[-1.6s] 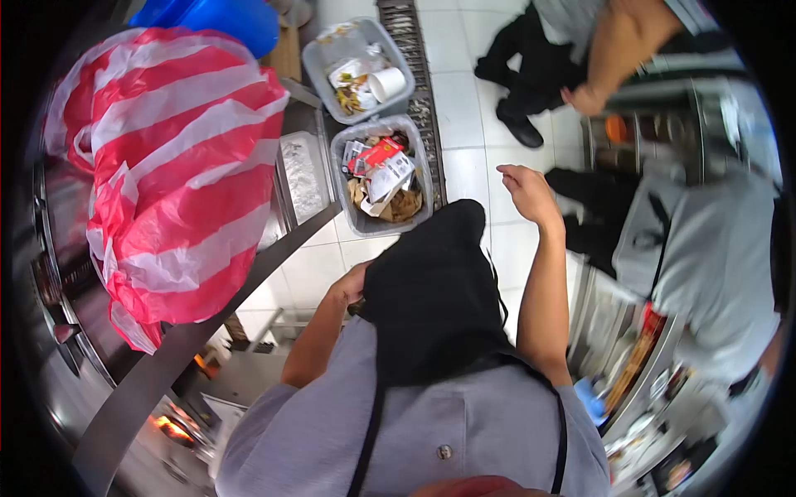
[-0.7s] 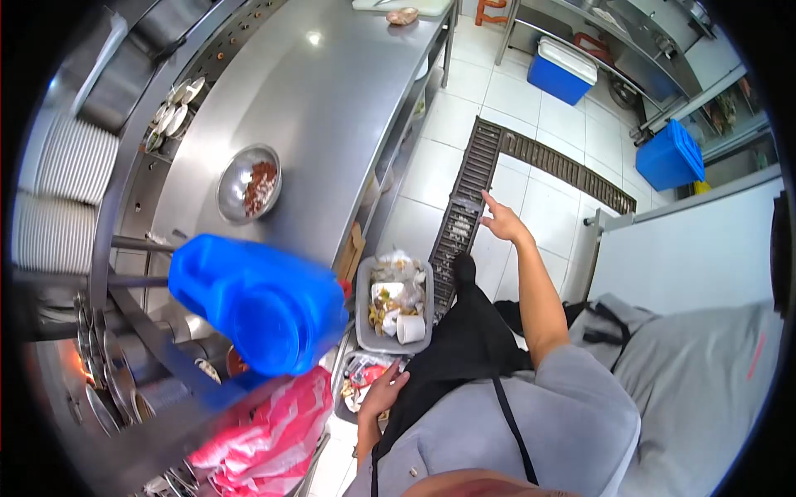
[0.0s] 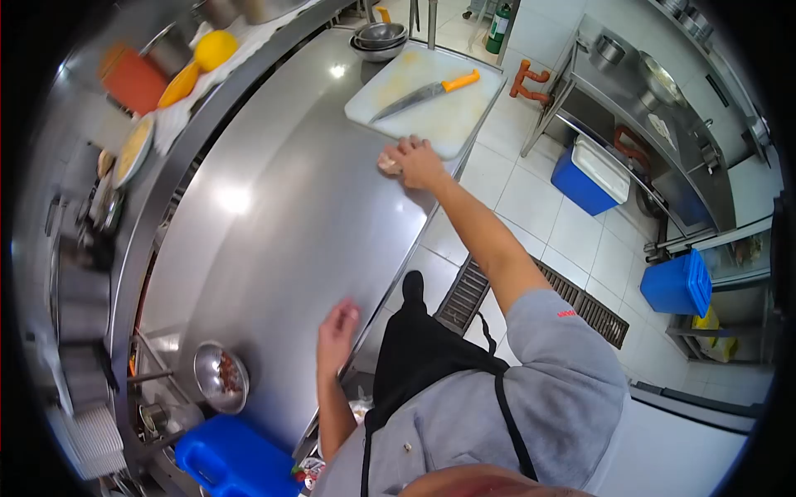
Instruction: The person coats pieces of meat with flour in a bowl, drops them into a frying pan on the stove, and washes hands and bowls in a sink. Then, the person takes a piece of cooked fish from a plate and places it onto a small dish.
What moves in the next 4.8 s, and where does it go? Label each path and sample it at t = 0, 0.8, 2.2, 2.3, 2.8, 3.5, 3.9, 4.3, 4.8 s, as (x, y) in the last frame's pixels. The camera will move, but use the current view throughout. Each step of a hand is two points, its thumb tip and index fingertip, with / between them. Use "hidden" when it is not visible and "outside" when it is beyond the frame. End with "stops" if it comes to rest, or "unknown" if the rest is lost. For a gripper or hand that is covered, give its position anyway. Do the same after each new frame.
small steel mixing bowl: (379, 35) (387, 28) (337, 164) (278, 232) stops
small clear plastic meat bag: (392, 162) (403, 161) (403, 161) (403, 164) (397, 223) (369, 230) (340, 228) (320, 229) (250, 232)
pile of raw meat pieces: (392, 162) (404, 159) (404, 159) (405, 162) (398, 223) (371, 229) (345, 225) (324, 226) (253, 230)
left hand: (355, 312)/(352, 301) (401, 42)/(393, 38) (342, 148)/(330, 155) (365, 179)/(359, 187) (387, 211)/(384, 208) (370, 217)/(359, 224) (345, 224)/(321, 232) (307, 239)/(300, 245) (230, 237)/(228, 233)
right hand: (406, 169)/(392, 148) (471, 113)/(460, 97) (385, 131)/(373, 128) (391, 139)/(375, 128) (415, 212)/(399, 192) (377, 217)/(375, 207) (351, 200)/(352, 198) (314, 206)/(314, 210) (250, 210)/(251, 213)

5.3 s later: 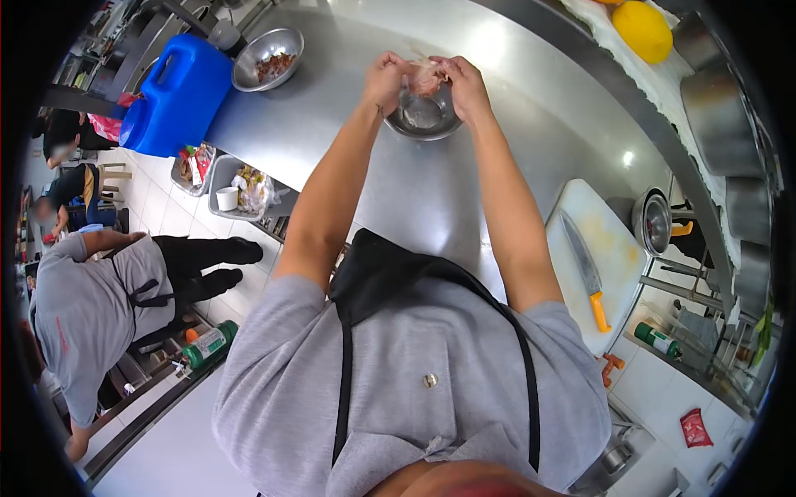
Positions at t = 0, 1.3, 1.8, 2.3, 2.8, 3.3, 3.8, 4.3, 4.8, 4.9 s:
small steel mixing bowl: (423, 109) (423, 109) (416, 105) (287, 167) (201, 197) (188, 183) (171, 178) (147, 155) (138, 137) (139, 131)
small clear plastic meat bag: (424, 77) (430, 56) (269, 224) (235, 213) hidden hidden hidden hidden hidden hidden
pile of raw meat pieces: (424, 81) (418, 108) (410, 107) (276, 170) (196, 201) (185, 185) (168, 180) (146, 155) (137, 137) (138, 130)
left hand: (412, 66)/(405, 64) (413, 35)/(413, 31) (259, 228)/(252, 230) (225, 224)/(227, 223) (218, 224)/(214, 224) (203, 220)/(203, 220) (177, 211)/(178, 214) (144, 165)/(149, 164) (130, 144)/(133, 143) (131, 137)/(134, 136)
right hand: (448, 57)/(436, 63) (450, 44)/(444, 55) (443, 111)/(443, 103) (328, 166)/(328, 149) (228, 186)/(223, 176) (208, 174)/(211, 168) (187, 176)/(190, 167) (158, 154)/(163, 146) (165, 111)/(169, 105) (192, 85)/(194, 83)

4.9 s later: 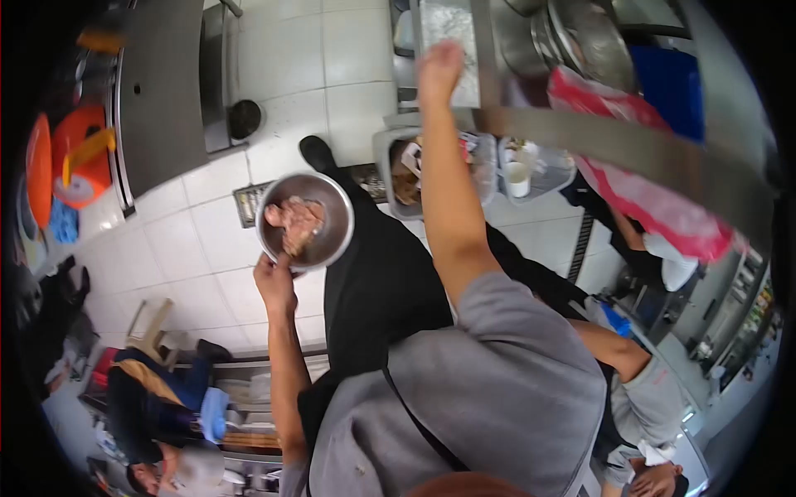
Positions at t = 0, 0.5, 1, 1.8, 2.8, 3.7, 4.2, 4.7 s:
small steel mixing bowl: (305, 221) (277, 149) (266, 100) (332, 12) (312, 32) (380, 144) (428, 245) (479, 293)
pile of raw meat pieces: (296, 221) (272, 147) (257, 103) (323, 12) (305, 28) (366, 124) (420, 234) (476, 284)
left hand: (291, 250)/(292, 243) (250, 174)/(252, 172) (242, 125)/(247, 125) (305, 32)/(305, 34) (291, 53)/(300, 49) (332, 127)/(346, 128) (392, 207)/(403, 205) (460, 257)/(466, 257)
right hand: (435, 50)/(438, 46) (447, 36)/(447, 31) (463, 37)/(482, 36) (483, 34)/(476, 35) (325, 46)/(334, 19) (360, 117)/(375, 100) (420, 222)/(430, 214) (485, 264)/(479, 273)

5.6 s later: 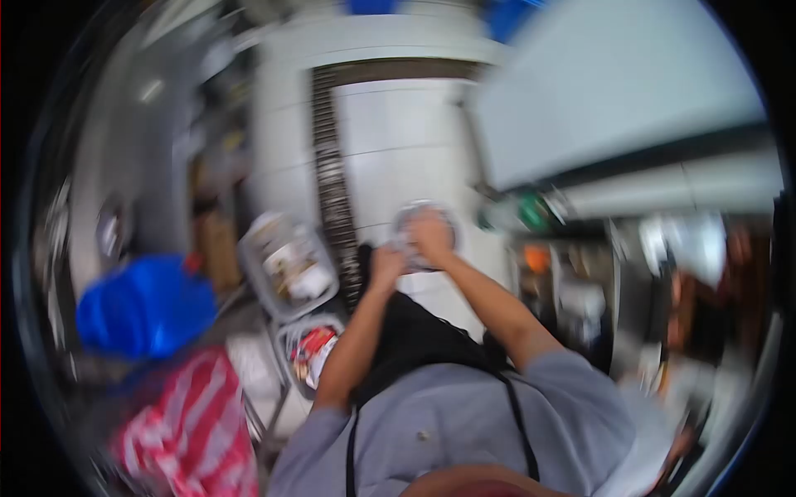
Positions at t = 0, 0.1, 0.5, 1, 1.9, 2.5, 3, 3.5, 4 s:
small steel mixing bowl: (424, 235) (416, 200) (353, 97) (286, 83) outside outside outside outside outside
pile of raw meat pieces: (337, 238) (338, 210) (348, 106) (291, 86) outside outside outside outside outside
left hand: (402, 256)/(403, 251) (398, 215)/(399, 214) (332, 112)/(335, 111) (282, 98)/(284, 99) (273, 3)/(274, 4) outside outside outside outside
right hand: (415, 237)/(416, 228) (400, 216)/(398, 199) (341, 106)/(340, 96) (280, 83)/(271, 77) outside outside outside outside outside

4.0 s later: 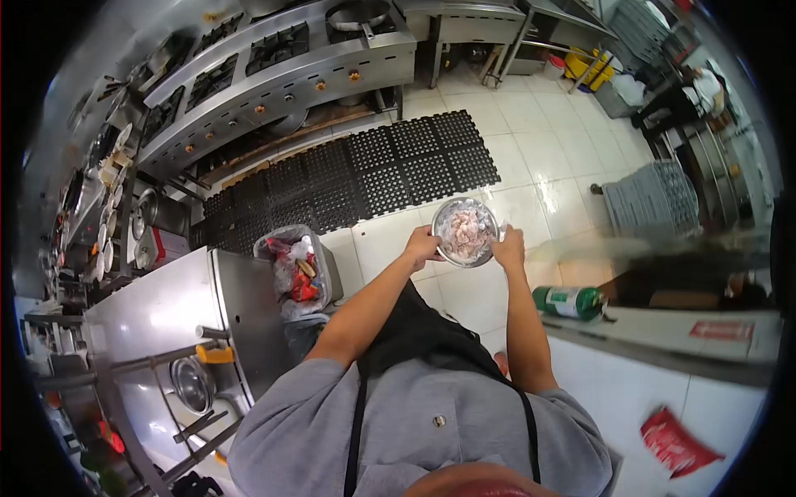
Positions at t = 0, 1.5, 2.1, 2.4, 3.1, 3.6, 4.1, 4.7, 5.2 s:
small steel mixing bowl: (465, 231) (449, 88) (424, 95) (381, 90) (379, 106) (438, 90) (444, 62) (433, 27) (421, 14)
pile of raw meat pieces: (466, 231) (449, 88) (426, 96) (382, 90) (385, 107) (444, 94) (451, 66) (434, 29) (421, 15)
stove burner knob: (353, 76) (313, 78) (315, 84) (320, 87) (320, 87) (320, 87) hidden hidden hidden
left hand: (442, 242)/(445, 236) (314, 91)/(318, 90) (313, 88)/(321, 92) (352, 90)/(357, 100) (383, 118)/(377, 121) (451, 102)/(442, 104) (459, 73)/(453, 72) (439, 34)/(432, 34) (418, 19)/(414, 19)
right hand: (497, 236)/(505, 228) (462, 85)/(463, 83) (443, 90)/(441, 86) (405, 89)/(402, 84) (382, 75)/(375, 82) (442, 84)/(429, 86) (450, 61)/(442, 62) (436, 16)/(428, 15) (424, 5)/(418, 5)

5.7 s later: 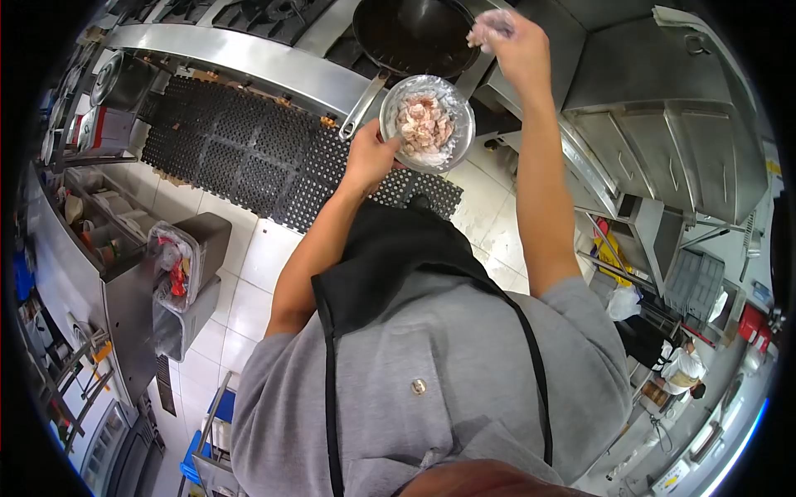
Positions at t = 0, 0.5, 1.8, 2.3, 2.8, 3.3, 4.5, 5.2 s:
small steel mixing bowl: (427, 123) (391, 160) (489, 136) (398, 69) (306, 81) (286, 103) (308, 85) (318, 95)
pile of raw meat pieces: (424, 125) (389, 157) (489, 139) (396, 74) (306, 84) (287, 106) (308, 91) (321, 103)
small floured piece of meat: (479, 35) (408, 41) stops
handful of floured meat pieces: hidden hidden (524, 124) (422, 31) (401, 19) outside (432, 59) (361, 53)
left hand: (402, 139)/(402, 130) (362, 182)/(364, 173) (463, 147)/(465, 136) (373, 83)/(375, 76) (282, 108)/(286, 94) (266, 130)/(270, 116) (285, 111)/(290, 98) (300, 121)/(307, 105)
right hand: (479, 29)/(474, 25) (435, 21)/(428, 16) (531, 125)/(535, 115) (441, 24)/(440, 11) (406, 11)/(406, 2) (386, 7)/outside (437, 58)/(438, 52) (330, 89)/(326, 68)

